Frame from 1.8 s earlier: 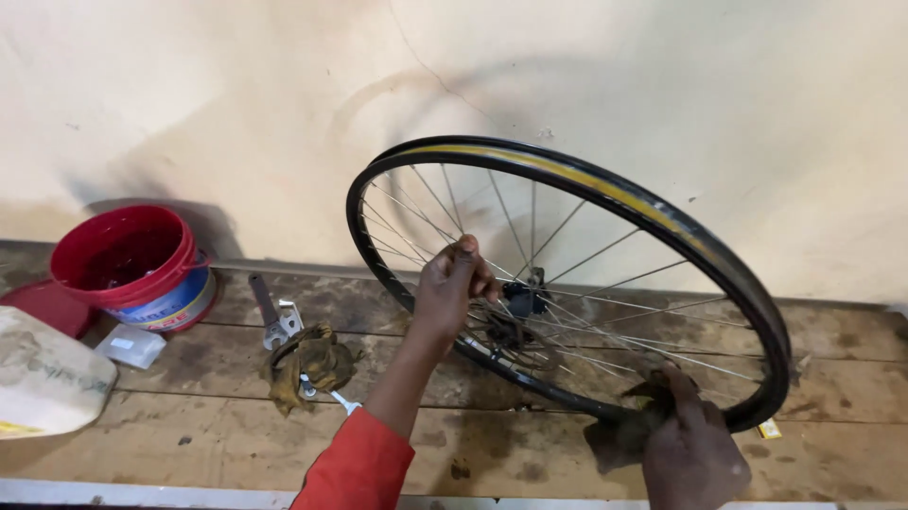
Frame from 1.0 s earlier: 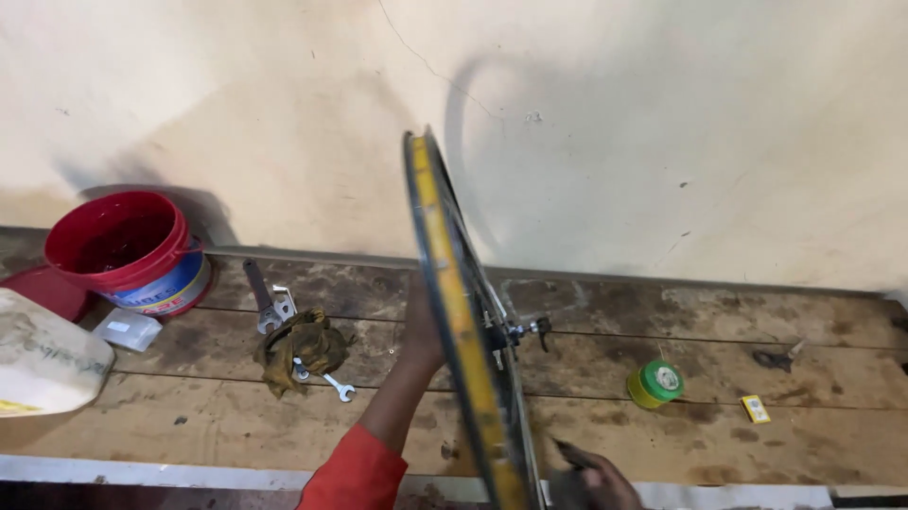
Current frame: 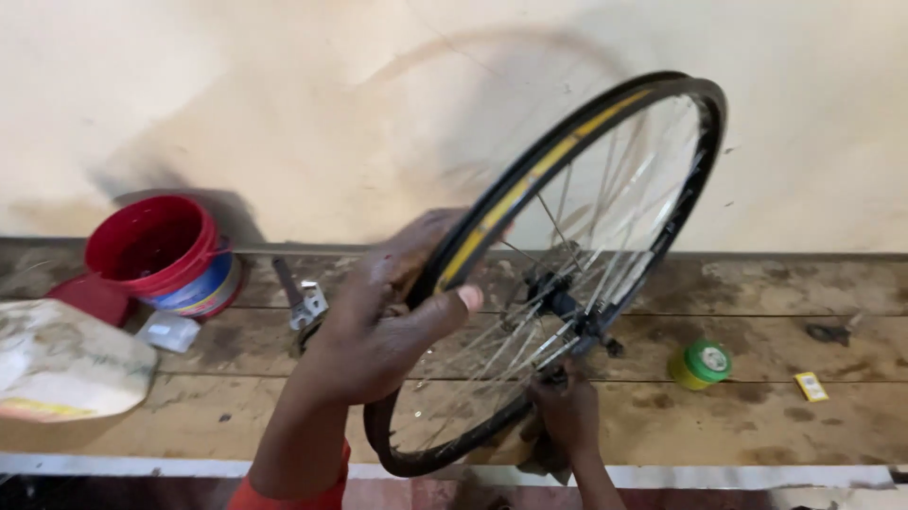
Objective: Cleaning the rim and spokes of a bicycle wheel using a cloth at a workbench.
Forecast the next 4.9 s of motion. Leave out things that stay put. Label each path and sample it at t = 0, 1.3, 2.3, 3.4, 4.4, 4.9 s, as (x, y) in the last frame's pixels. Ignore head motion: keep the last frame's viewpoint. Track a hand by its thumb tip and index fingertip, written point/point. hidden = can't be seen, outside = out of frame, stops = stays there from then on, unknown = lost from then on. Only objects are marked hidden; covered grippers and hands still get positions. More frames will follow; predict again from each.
black bicycle wheel with yellow rim tape: (556, 280) (546, 172) (546, 172) (566, 190) (579, 198) (584, 203)
dark olive cleaning cloth: (546, 446) hidden (504, 373) (552, 333) (486, 349) (575, 302)
left hand: (477, 292)/(506, 231) (380, 138)/(385, 124) (479, 332)/(472, 346) (450, 280)/(467, 283) (474, 295)/(487, 297) (482, 302)/(487, 279)

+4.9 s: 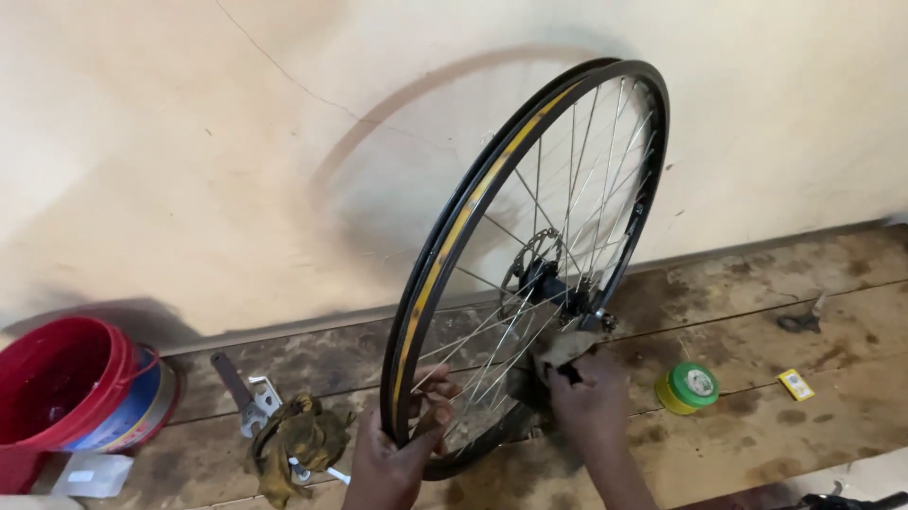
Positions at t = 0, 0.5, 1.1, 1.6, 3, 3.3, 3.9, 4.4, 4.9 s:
black bicycle wheel with yellow rim tape: (539, 272) (544, 268) (537, 270) (532, 274) (527, 279) (522, 291) (503, 286) (488, 281) (500, 274)
dark olive cleaning cloth: (550, 368) (542, 369) (530, 371) (447, 413) (465, 368) (508, 383) (541, 308) (530, 329) (471, 346)
left hand: (446, 409)/(449, 374) (466, 404)/(452, 354) (413, 360)/(453, 322) (408, 368)/(442, 329) (386, 377)/(418, 385) (362, 394)/(416, 373) (332, 397)/(400, 366) (370, 290)/(399, 292) (394, 295)/(417, 304)

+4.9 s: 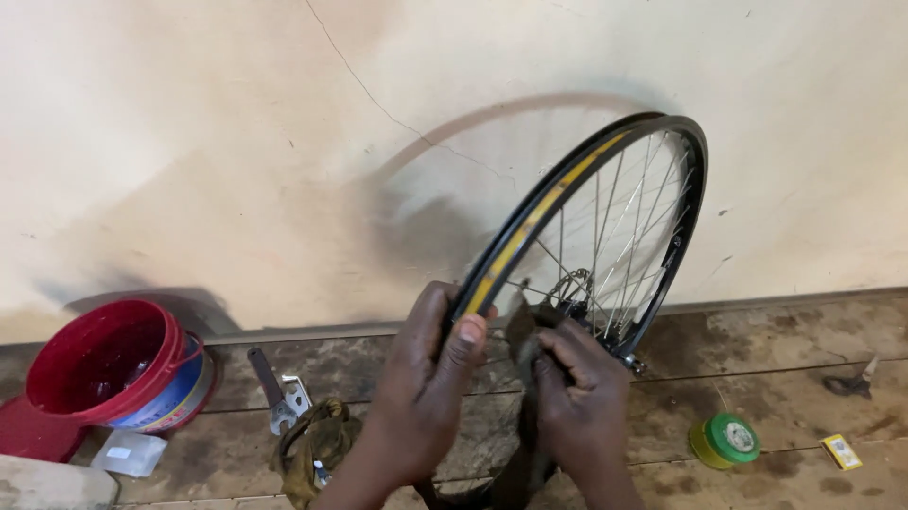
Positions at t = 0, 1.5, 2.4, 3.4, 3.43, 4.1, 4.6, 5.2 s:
black bicycle wheel with yellow rim tape: (570, 305) (567, 315) (573, 300) (597, 309) (597, 312) (621, 312) (630, 303) (622, 305)
dark olive cleaning cloth: (528, 371) (624, 399) (555, 358) (583, 425) (584, 417) (587, 386) (561, 414) (593, 415)
left hand: (477, 315)/(490, 325) (490, 326)/(495, 293) (478, 326)/(480, 307) (504, 353)/(509, 314) (509, 355)/(513, 312) (524, 354)/(524, 317) (535, 362)/(524, 310) (498, 379)/(501, 308)
right hand: (542, 351)/(526, 339) (657, 375)/(658, 349) (566, 353)/(547, 356) (625, 383)/(621, 407) (618, 381)/(613, 402) (575, 396)/(563, 384) (564, 396)/(560, 389) (621, 357)/(626, 352)

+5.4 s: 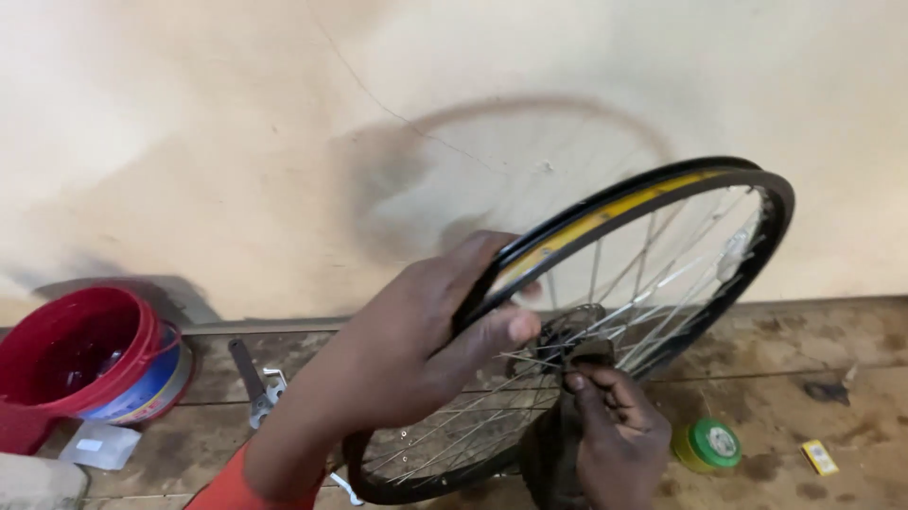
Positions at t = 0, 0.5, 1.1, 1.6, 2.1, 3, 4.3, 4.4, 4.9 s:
black bicycle wheel with yellow rim tape: (575, 329) (591, 247) (574, 243) (567, 303) (621, 311) (612, 334) (610, 329) (618, 331) (619, 340)
dark olive cleaning cloth: (553, 439) (533, 388) (514, 376) (561, 376) (559, 364) (581, 408) (539, 359) (530, 359) (526, 384)
left hand: (537, 323)/(538, 260) (530, 291)/(544, 238) (491, 295)/(517, 240) (491, 307)/(514, 257) (512, 329)/(517, 255) (501, 359)/(508, 290) (508, 350)/(505, 276) (504, 350)/(500, 276) (473, 394)/(483, 332)
right hand: (581, 374)/(578, 368) (575, 292)/(557, 306) (547, 283)/(538, 304) (592, 358)/(589, 352) (496, 374)/(499, 364) (617, 401)/(591, 363) (517, 386)/(492, 394) (505, 392)/(487, 408) (524, 417)/(500, 418)

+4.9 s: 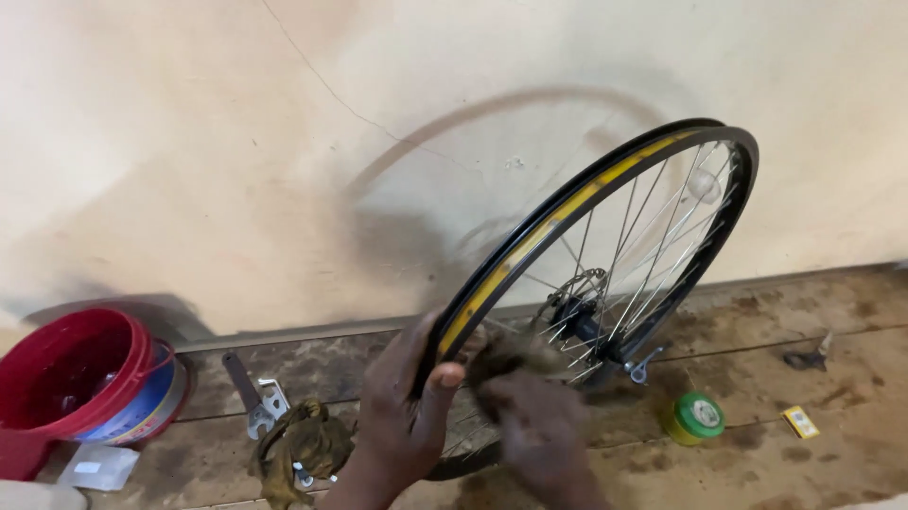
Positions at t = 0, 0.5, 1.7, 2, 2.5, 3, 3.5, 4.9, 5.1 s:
black bicycle wheel with yellow rim tape: (582, 309) (577, 270) (549, 281) (534, 293) (561, 303) (588, 317) (576, 312) (603, 280) (587, 290)
dark olive cleaning cloth: (508, 366) (585, 310) (503, 321) (511, 391) (533, 389) (584, 420) (575, 417) (534, 392) (540, 397)
left hand: (451, 367)/(460, 314) (420, 412)/(434, 352) (481, 277)/(504, 258) (470, 285)/(484, 267) (489, 320)/(491, 260) (502, 326)/(512, 274) (490, 328)/(498, 286) (512, 329)/(512, 277) (506, 321)/(510, 277)
right hand: (508, 397)/(485, 399) (590, 323)/(581, 308) (470, 337)/(482, 360) (540, 331)/(525, 313) (565, 362)/(548, 333) (631, 358)/(623, 347) (594, 366)/(566, 341) (556, 306)/(548, 307) (575, 331)/(565, 328)

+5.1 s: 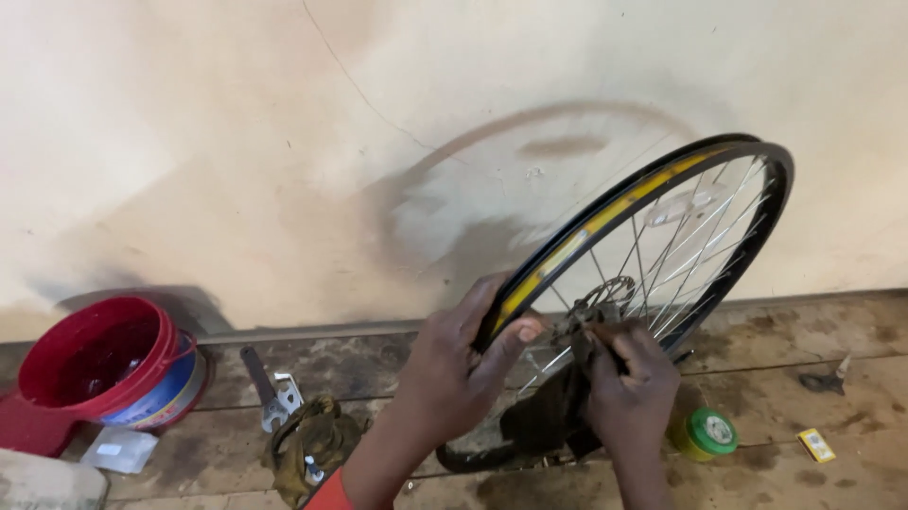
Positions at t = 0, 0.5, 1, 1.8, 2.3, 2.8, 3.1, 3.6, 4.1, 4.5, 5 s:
black bicycle wheel with yellow rim tape: (610, 297) (639, 296) (620, 306) (604, 308) (578, 304) (553, 301) (571, 287) (539, 302) (578, 307) (591, 308) (584, 319)
dark olive cleaning cloth: (556, 404) (507, 280) (537, 415) (513, 358) (501, 376) (572, 401) (494, 298) (547, 385) (524, 418) (551, 392) (566, 367)
left hand: (531, 324)/(533, 283) (536, 331)/(529, 307) (525, 339)/(524, 253) (456, 378)/(467, 332) (478, 278)/(503, 273) (459, 261)/(483, 242) (467, 269)/(488, 269) (429, 275)/(451, 259) (409, 337)/(432, 303) (411, 394)/(429, 384) (418, 360)/(433, 371)
right hand: (592, 340)/(583, 337) (512, 303)/(508, 295) (580, 374)/(564, 369) (514, 352)/(505, 347) (508, 372)/(492, 365) (617, 335)/(624, 326) (498, 304)/(486, 298) (584, 332)/(575, 324) (547, 340)/(540, 329) (531, 361)/(527, 351) (532, 366)/(526, 358)

